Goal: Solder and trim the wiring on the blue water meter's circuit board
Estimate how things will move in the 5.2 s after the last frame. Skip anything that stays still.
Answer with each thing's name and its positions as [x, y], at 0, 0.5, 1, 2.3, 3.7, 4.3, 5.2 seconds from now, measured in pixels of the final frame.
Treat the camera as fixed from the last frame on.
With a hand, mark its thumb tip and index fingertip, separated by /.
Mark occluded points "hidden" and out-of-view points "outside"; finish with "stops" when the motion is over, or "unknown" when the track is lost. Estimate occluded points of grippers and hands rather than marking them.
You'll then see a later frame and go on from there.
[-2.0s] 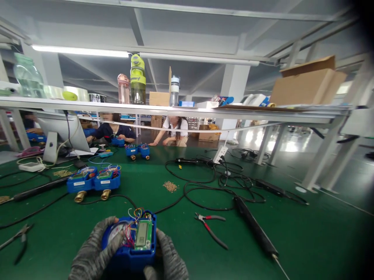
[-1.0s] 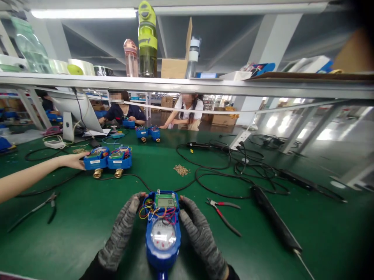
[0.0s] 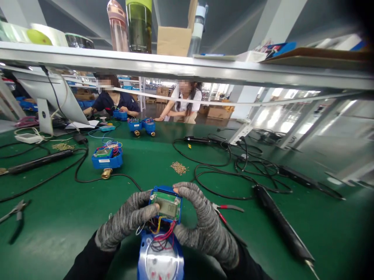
blue water meter with LCD circuit board: [162, 237] [160, 235] [159, 237] [162, 222] [159, 235] [155, 231] [155, 239]
left hand: [155, 209]/[162, 200] [154, 196]/[161, 187] [153, 195]/[161, 185] [161, 215]/[163, 196] [161, 214]/[166, 193] [156, 199]/[157, 192] [150, 203]/[153, 192]
right hand: [175, 227]/[178, 192] [176, 213]/[182, 188] [177, 203]/[177, 190] [176, 209]/[175, 189] [175, 202]/[178, 184] [163, 215]/[168, 205] [162, 203]/[161, 201]

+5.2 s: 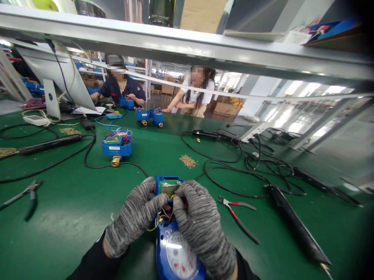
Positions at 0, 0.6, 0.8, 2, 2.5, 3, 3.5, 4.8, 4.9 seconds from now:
blue water meter with LCD circuit board: [174, 231] [174, 229] [176, 230] [180, 211] [179, 213] [173, 213] [178, 229] stops
red-handled side cutters: [237, 212] [237, 212] [236, 212] hidden hidden hidden [210, 203] [182, 194] [183, 196]
left hand: [170, 195]/[169, 183] [162, 181]/[168, 194] [163, 181]/[168, 192] [170, 193]/[169, 178] [177, 206]/[170, 180] [172, 201]/[164, 180] [175, 204]/[164, 179] [176, 203]/[168, 180] [176, 202]/[168, 180]
right hand: [180, 196]/[177, 193] [237, 220]/[236, 196] [247, 229]/[241, 205] [210, 212]/[207, 195] [194, 195]/[191, 193] [177, 206]/[183, 190] [208, 194]/[208, 173] [202, 205]/[207, 181] [201, 205]/[205, 179]

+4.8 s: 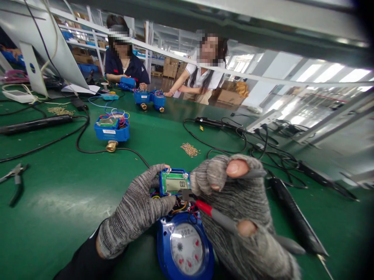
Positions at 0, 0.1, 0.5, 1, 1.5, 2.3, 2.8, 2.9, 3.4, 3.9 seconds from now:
red-handled side cutters: [215, 214] [213, 213] [211, 212] [210, 210] [214, 195] [216, 206] [218, 182] [219, 183] [232, 209] [225, 205]
right hand: [239, 224]/[233, 179] [235, 222]/[229, 176] [228, 211]/[225, 175] [228, 207]/[224, 174] [234, 161]/[233, 161] [238, 194]/[235, 177] [242, 147]/[238, 157] [257, 144]/[246, 152] [290, 187]/[258, 163] [257, 192]/[243, 165]

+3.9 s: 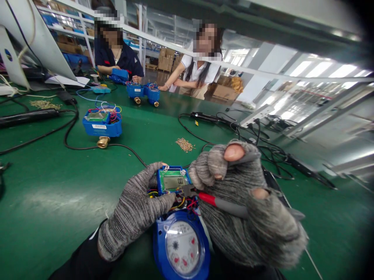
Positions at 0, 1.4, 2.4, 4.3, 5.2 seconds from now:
blue water meter with LCD circuit board: [179, 222] [180, 222] [181, 222] [181, 222] [180, 231]
red-handled side cutters: [217, 201] [212, 199] [224, 200] [240, 218] [235, 193]
left hand: [179, 194]/[167, 168] [178, 195]/[163, 167] [182, 195]/[168, 167] [180, 179]/[185, 165] [179, 176]/[187, 164]
right hand: [251, 187]/[236, 158] [225, 177]/[224, 165] [273, 173]/[249, 157] [254, 231]/[241, 212] [229, 177]/[224, 172]

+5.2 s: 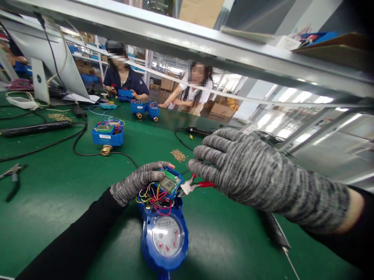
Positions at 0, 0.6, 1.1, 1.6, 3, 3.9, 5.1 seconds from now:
red-handled side cutters: [200, 184] [189, 182] [183, 184] hidden [195, 186] [195, 189] [196, 191]
right hand: [196, 172]/[195, 170] [184, 166]/[184, 167] [183, 172]/[169, 170] unknown

